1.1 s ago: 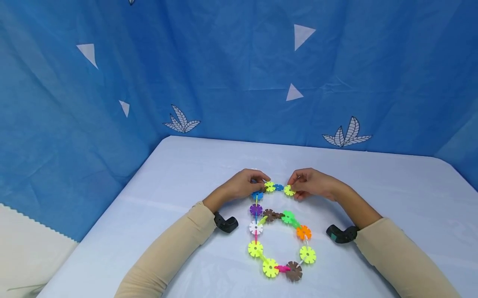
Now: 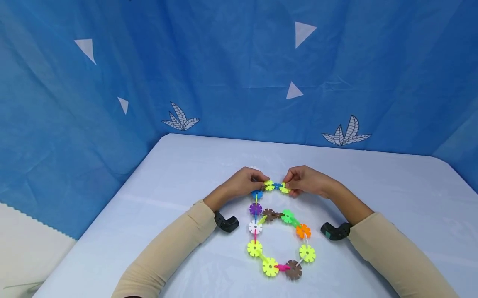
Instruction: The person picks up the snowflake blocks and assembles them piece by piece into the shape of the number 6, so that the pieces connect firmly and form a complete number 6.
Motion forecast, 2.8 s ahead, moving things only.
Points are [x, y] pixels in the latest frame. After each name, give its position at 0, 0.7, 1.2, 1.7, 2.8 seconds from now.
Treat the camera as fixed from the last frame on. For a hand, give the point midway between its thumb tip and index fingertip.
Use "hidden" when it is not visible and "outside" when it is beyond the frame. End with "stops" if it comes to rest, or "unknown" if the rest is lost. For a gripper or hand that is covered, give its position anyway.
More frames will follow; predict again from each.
white snowflake block: hidden [254, 170] [253, 171] [268, 169] [298, 189]
left hand: [267, 184] [256, 188] [257, 190] [258, 189] [265, 185]
right hand: [286, 187] [275, 167] [252, 172] [270, 169] [299, 192]

